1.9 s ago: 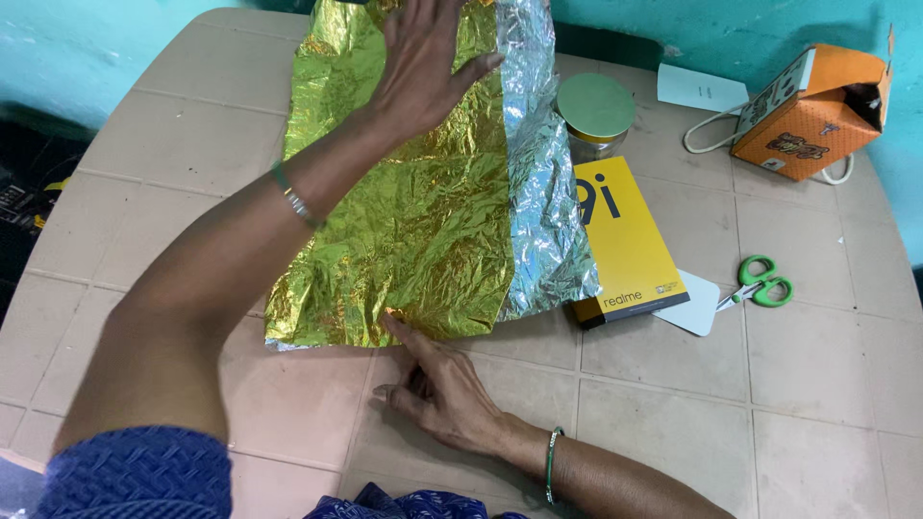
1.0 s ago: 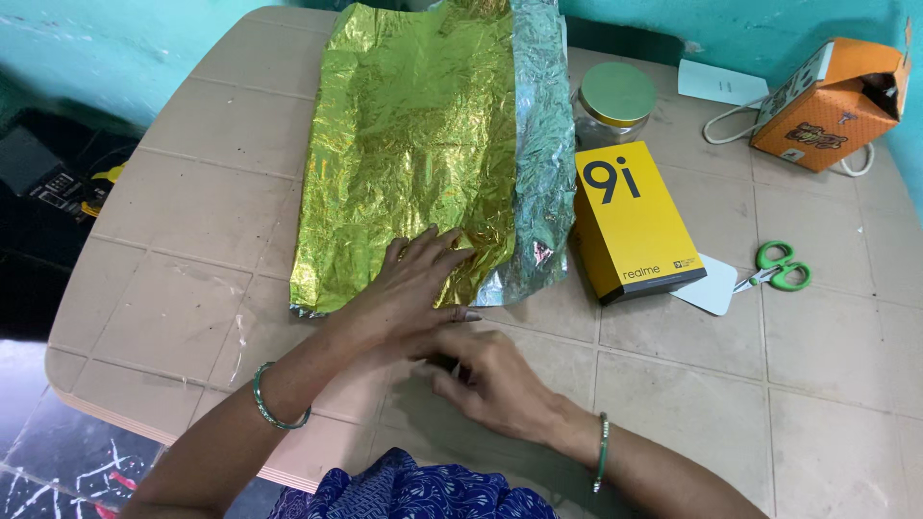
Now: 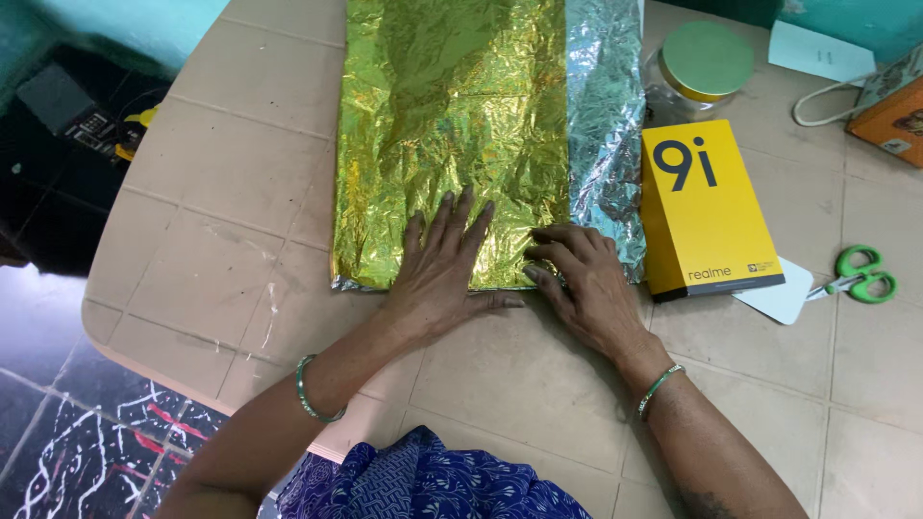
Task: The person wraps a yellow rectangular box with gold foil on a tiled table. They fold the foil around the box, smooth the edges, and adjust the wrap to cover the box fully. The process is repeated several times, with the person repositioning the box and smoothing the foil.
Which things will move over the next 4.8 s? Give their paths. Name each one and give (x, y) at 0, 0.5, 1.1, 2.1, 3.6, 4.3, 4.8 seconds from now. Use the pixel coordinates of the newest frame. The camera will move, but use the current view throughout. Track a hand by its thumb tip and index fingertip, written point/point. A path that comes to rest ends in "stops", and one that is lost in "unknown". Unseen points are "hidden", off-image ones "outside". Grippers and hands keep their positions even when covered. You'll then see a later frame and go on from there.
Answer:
gold and silver foil sheet: (483, 115) (480, 128) (483, 118) (479, 167) (457, 183) (452, 189) (452, 180)
left hand: (512, 303)/(479, 204) (308, 242)/(294, 215) (327, 252)/(312, 223) (332, 301)/(323, 286) (490, 281)/(503, 211) (506, 301)/(500, 203) (490, 286)/(502, 206)
right hand: (530, 273)/(530, 251) (531, 269)/(532, 252) (532, 299)/(534, 258) (554, 337)/(548, 320) (594, 326)/(594, 311) (537, 319)/(546, 282) (473, 287)/(490, 232)

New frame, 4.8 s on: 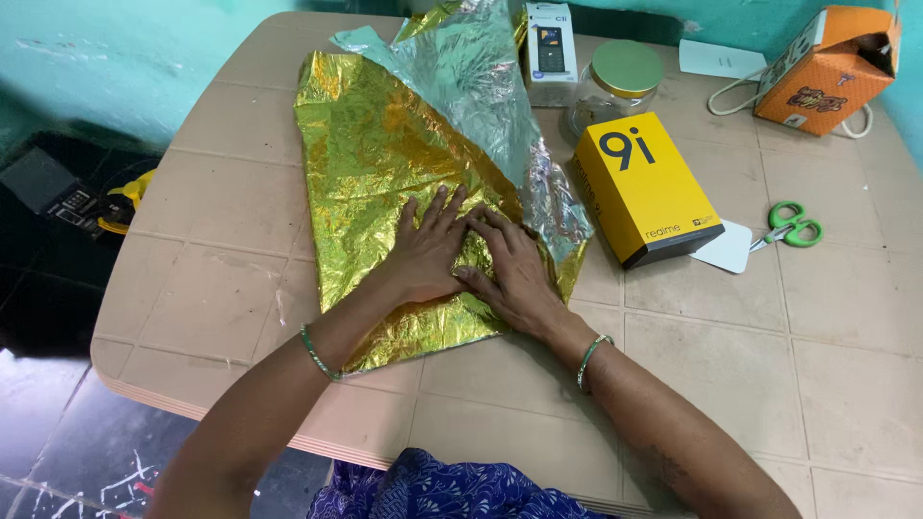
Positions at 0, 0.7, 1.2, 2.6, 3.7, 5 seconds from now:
gold and silver foil sheet: (430, 185) (452, 172) (454, 183) (453, 183) (444, 186) (455, 185)
yellow realme 9i box: (645, 189) (645, 189) (645, 189) (642, 189) (445, 143) (441, 141)
left hand: (476, 280)/(477, 207) (492, 178)/(490, 132) (488, 233)/(481, 176) (508, 283)/(513, 203) (506, 283)/(501, 204) (424, 267)/(402, 225)
right hand: (459, 272)/(469, 222) (457, 283)/(491, 214) (513, 250)/(525, 210) (618, 239)/(680, 165) (427, 177)/(476, 124) (551, 183)/(565, 164)

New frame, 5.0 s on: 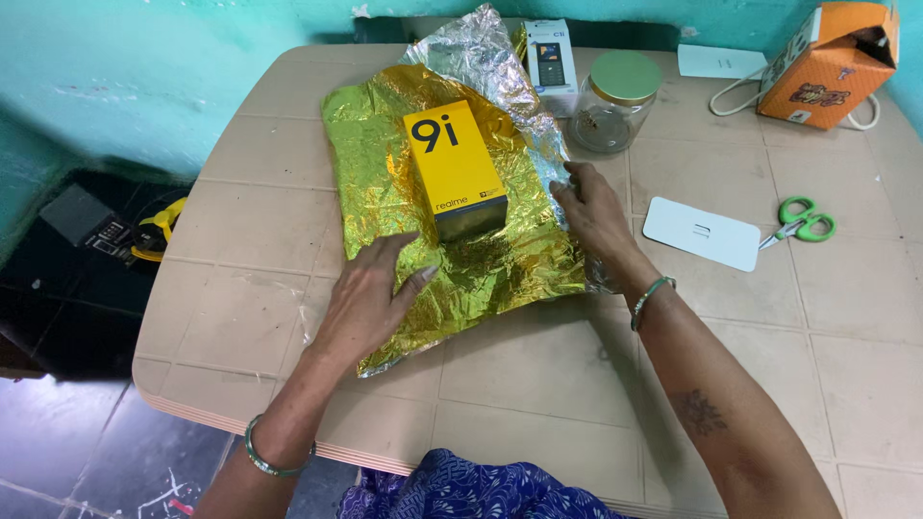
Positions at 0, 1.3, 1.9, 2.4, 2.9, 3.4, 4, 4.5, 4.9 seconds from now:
gold and silver foil sheet: (459, 195) (454, 156) (436, 141) (418, 156) (425, 147) (429, 151) (428, 157) (442, 151) (448, 159)
left hand: (431, 273)/(409, 234) (446, 227)/(452, 218) (401, 228)/(411, 174) (309, 217)/(310, 207) (337, 221)/(322, 197) (323, 183)/(332, 197) (335, 276)/(332, 209) (344, 243)/(345, 230) (366, 295)/(358, 248)
right hand: (552, 188)/(566, 169) (543, 241)/(574, 152) (501, 188)/(493, 167) (508, 167)/(509, 153) (516, 152)/(525, 141) (506, 153)/(517, 147) (551, 185)/(541, 132) (539, 199)/(526, 175) (556, 231)/(543, 222)

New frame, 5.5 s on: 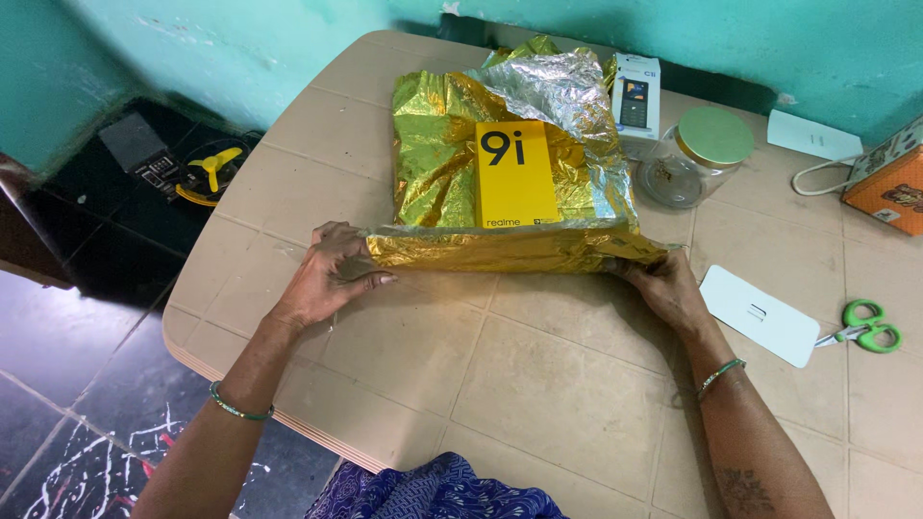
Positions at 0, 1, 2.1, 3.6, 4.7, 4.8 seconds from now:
gold and silver foil sheet: (512, 173) (505, 163) (488, 185) (500, 169) (492, 158) (496, 162)
left hand: (383, 279)/(379, 250) (401, 117)/(391, 157) (406, 105)/(389, 107) (453, 218)/(477, 209) (390, 197)/(385, 186) (389, 177)/(387, 163)
right hand: (611, 265)/(607, 247) (369, 252)/(371, 240) (378, 338)/(366, 303) (554, 253)/(557, 176) (553, 197)/(558, 186) (555, 196)/(556, 186)

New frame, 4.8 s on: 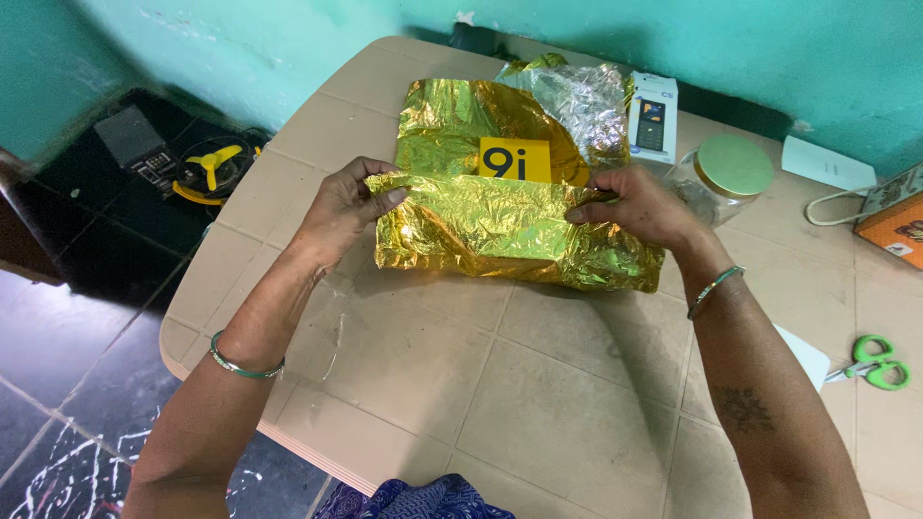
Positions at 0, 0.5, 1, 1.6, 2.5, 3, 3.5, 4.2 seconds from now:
gold and silver foil sheet: (515, 183) (510, 179) (506, 172) (516, 175) (519, 178) (526, 182) (521, 180) (477, 244)
yellow realme 9i box: (515, 163) (515, 163) (515, 163) (515, 163) (515, 163) (515, 163) (526, 172) (491, 234)
left hand: (403, 196)/(401, 179) (396, 184)/(394, 174) (480, 242)/(478, 194) (521, 286)/(537, 213) (479, 287)/(459, 193) (469, 235)/(439, 159) (518, 145)/(496, 139) (486, 203)/(450, 202)
right hand: (574, 221)/(575, 209) (578, 218)/(585, 204) (575, 217)/(585, 200) (546, 270)/(567, 225) (491, 281)/(517, 223) (493, 282)/(515, 225) (501, 277)/(518, 233) (492, 306)/(520, 242)

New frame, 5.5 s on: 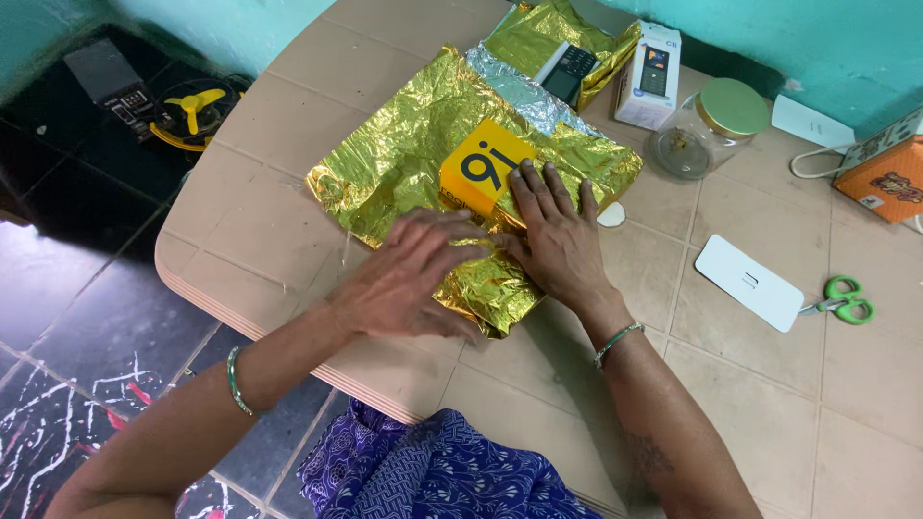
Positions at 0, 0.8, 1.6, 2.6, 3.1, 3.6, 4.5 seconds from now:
left hand: (473, 330)/(482, 240) (478, 325)/(500, 304) (480, 340)/(505, 307) (481, 322)/(495, 307) (488, 307)/(505, 287) (496, 295)/(514, 286) (485, 350)/(468, 291)
right hand: (498, 236)/(517, 173) (544, 226)/(543, 176) (571, 288)/(560, 263) (542, 283)/(546, 268) (552, 281)/(540, 257) (552, 281)/(538, 256) (531, 274)/(529, 244)

